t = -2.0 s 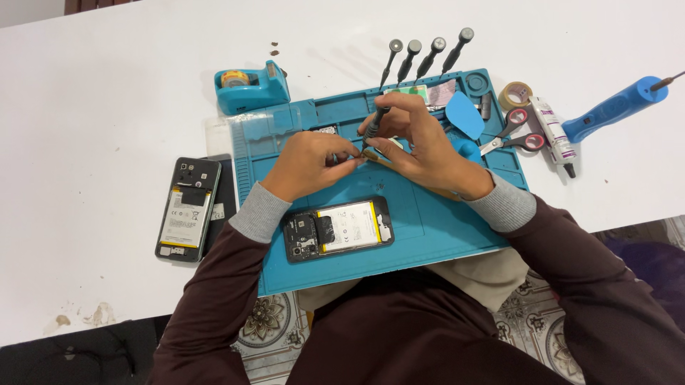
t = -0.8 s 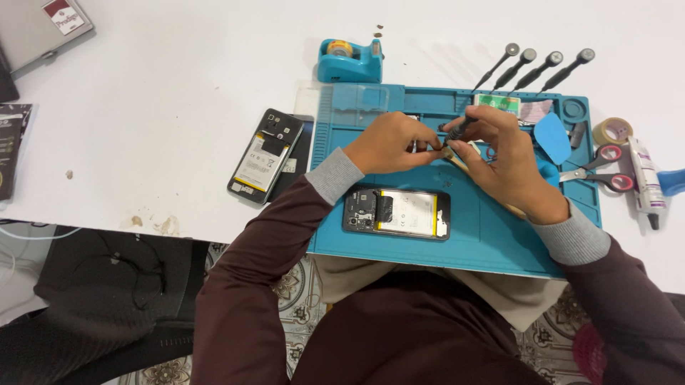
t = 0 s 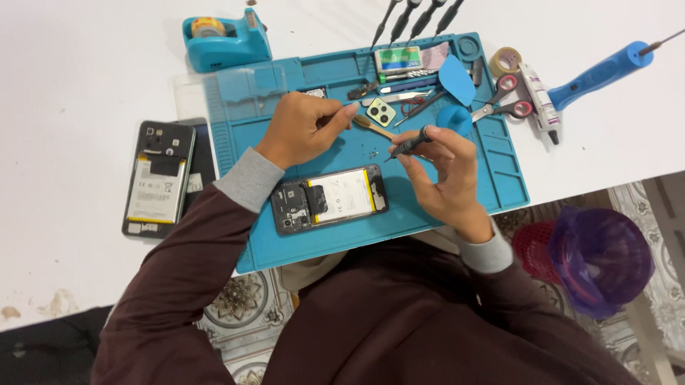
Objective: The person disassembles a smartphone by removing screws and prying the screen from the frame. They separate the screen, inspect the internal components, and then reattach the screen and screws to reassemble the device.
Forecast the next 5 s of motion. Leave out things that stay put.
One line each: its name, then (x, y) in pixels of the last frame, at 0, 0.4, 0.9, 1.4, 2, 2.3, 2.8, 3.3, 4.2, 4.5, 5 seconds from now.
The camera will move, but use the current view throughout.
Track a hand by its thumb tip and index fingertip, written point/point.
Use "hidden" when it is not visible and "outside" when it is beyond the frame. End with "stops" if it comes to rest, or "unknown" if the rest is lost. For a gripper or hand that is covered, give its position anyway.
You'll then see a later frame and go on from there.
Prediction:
dark gray precision screwdriver: (408, 144) (397, 157) (392, 165) (385, 168) (387, 171) (388, 170) (389, 164) (389, 166) (421, 171) (419, 169) (417, 166)
left hand: (354, 111)/(344, 129) (353, 125)/(342, 138) (357, 131)/(344, 143) (358, 135)/(342, 146) (359, 137)/(344, 144) (360, 157)/(363, 147) (364, 155)/(356, 150) (353, 152)/(352, 146) (361, 147)/(360, 159) stops
right hand: (400, 157)/(428, 125) (391, 169)/(416, 138) (387, 175)/(408, 147) (388, 180)/(397, 154) (386, 179)/(400, 157) (378, 179)/(400, 157) (379, 174)/(402, 154) (378, 174)/(401, 152) (414, 177)/(463, 174) (412, 175)/(459, 174) (411, 174)/(459, 170)

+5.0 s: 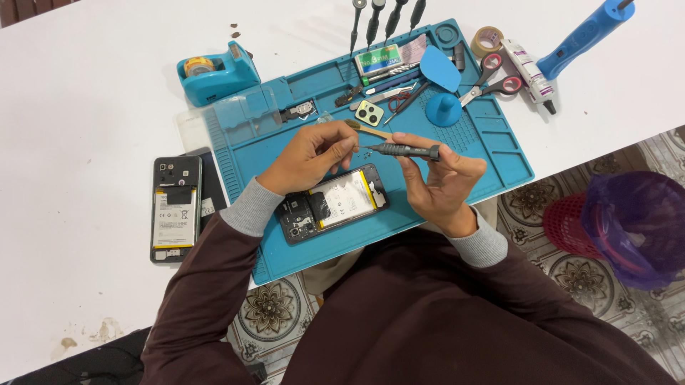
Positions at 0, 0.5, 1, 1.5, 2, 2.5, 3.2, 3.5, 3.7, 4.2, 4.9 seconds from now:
dark gray precision screwdriver: (402, 150) (406, 149) (378, 157) (375, 155) (373, 156) (372, 158) (373, 158) (377, 155) (386, 152) (365, 161) (369, 165)
left hand: (352, 142)/(354, 153) (345, 132)/(355, 124) (347, 130)/(355, 133) (347, 129)/(353, 134) (347, 130)/(354, 135) (350, 135)/(354, 138) (351, 139)/(354, 139) (350, 151)/(356, 139) (354, 163)/(356, 150) (355, 158)/(353, 150) (351, 141)/(345, 139)
right hand: (401, 159)/(440, 146) (403, 156)/(433, 136) (377, 164)/(388, 144) (374, 164)/(382, 142) (374, 164)/(381, 141) (368, 172)/(377, 143) (365, 174)/(382, 144) (372, 166)/(391, 137) (372, 161)/(390, 132) (364, 178)/(371, 156) (358, 173)/(372, 153)

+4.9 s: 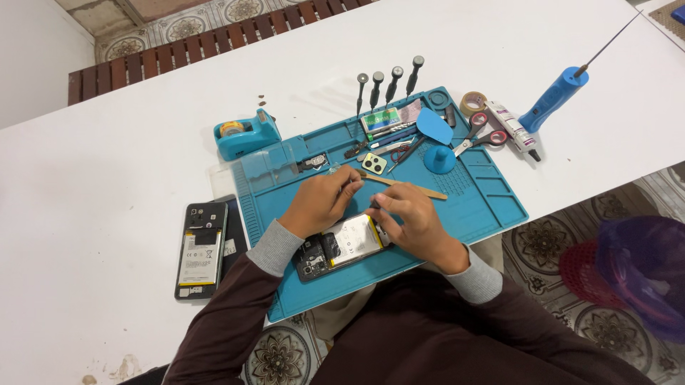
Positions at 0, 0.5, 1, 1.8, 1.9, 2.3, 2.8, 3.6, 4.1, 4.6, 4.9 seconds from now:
dark gray precision screwdriver: (376, 203) (375, 202) (371, 202) (369, 204) (367, 203) (378, 202) (386, 196) (388, 196) (397, 191) (420, 196) (418, 195)
opened black smartphone with exposed battery: (341, 244) (341, 244) (341, 244) (341, 244) (341, 244) (341, 244) (341, 244) (341, 244) (341, 244) (344, 244) (326, 250)
left hand: (360, 184)/(355, 183) (361, 185)/(359, 191) (363, 188)/(361, 191) (363, 189)/(360, 193) (363, 189)/(360, 193) (361, 187)/(358, 194) (354, 177)/(354, 192) (356, 181)/(355, 195) (353, 178)/(360, 192) (373, 265)/(366, 206) (355, 252)/(338, 206)
right hand: (367, 212)/(377, 191) (367, 213)/(376, 187) (369, 214)/(371, 193) (366, 219)/(369, 192) (368, 217)/(368, 194) (371, 212)/(382, 187) (384, 204)/(406, 192) (382, 202)/(403, 188) (389, 196)/(420, 173) (416, 199)/(444, 182) (410, 201)/(438, 179)

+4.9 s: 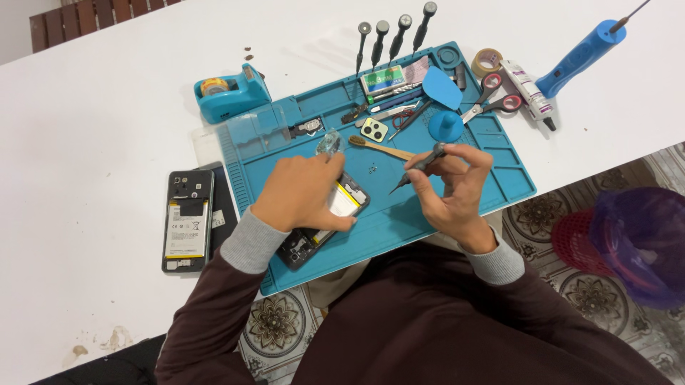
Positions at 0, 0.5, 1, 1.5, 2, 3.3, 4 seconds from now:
dark gray precision screwdriver: (421, 166) (385, 175) (380, 178) (367, 188) (368, 186) (367, 186) (403, 151)
left hand: (351, 223)/(333, 175) (338, 160)/(327, 172) (331, 161)/(330, 168) stops
right hand: (411, 171)/(444, 148) (376, 188)/(396, 165) (372, 190)/(390, 170) (369, 201)/(375, 184) (371, 204)/(373, 182) (366, 201)/(374, 180) (398, 156)/(413, 138)

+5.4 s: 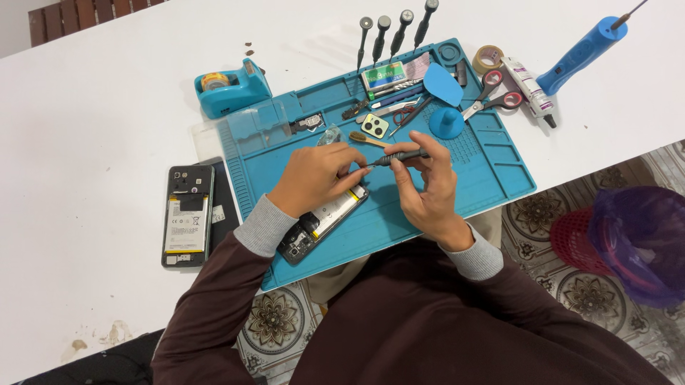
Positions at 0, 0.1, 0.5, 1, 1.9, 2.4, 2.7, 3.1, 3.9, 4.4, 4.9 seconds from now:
dark gray precision screwdriver: (398, 157) (398, 157) (396, 156) (396, 158) (394, 160) (376, 181) (377, 180) (368, 186) (367, 189) (364, 191) (369, 185)
left hand: (367, 174)/(361, 166) (368, 174)/(361, 167) (367, 174)/(359, 166) (364, 173)/(357, 166) (368, 177)/(360, 168) (356, 158)/(360, 151) (356, 158)/(359, 154) (354, 159)/(358, 157) (354, 157)/(357, 159) (350, 154)/(352, 156) (334, 170)/(325, 147)
right hand: (394, 162)/(412, 133) (393, 162)/(410, 133) (392, 160)/(408, 132) (391, 161)/(406, 136) (391, 165)/(409, 138) (373, 190)/(386, 165) (373, 188)/(386, 163) (369, 194)/(372, 174) (373, 197)/(376, 180) (372, 201)/(374, 183) (377, 192)/(378, 173)

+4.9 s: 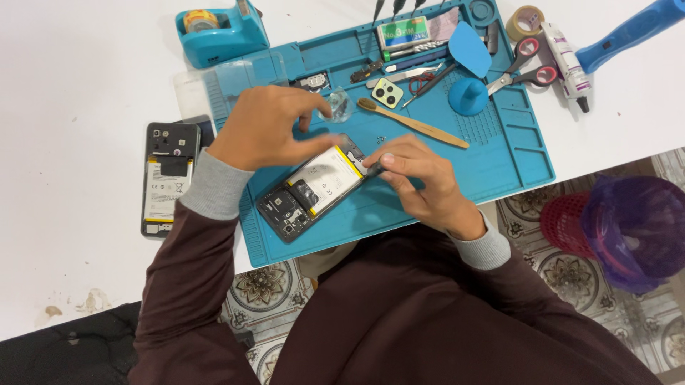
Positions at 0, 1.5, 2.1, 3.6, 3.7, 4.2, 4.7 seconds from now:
dark gray precision screwdriver: (376, 169) (422, 137) (411, 136) (413, 142) stops
opened black smartphone with exposed battery: (314, 189) (283, 180) (310, 180) (326, 188) stops
left hand: (336, 147)/(327, 118) (304, 174)/(250, 132) (331, 161)/(273, 116) (372, 149)/(366, 139) (372, 148)/(363, 141) (373, 150)/(359, 145) (375, 153)/(360, 146)
right hand: (382, 176)/(388, 158) (409, 144)/(445, 123) (403, 141)/(433, 124) (408, 149)/(446, 133) (409, 148)/(448, 133) stops

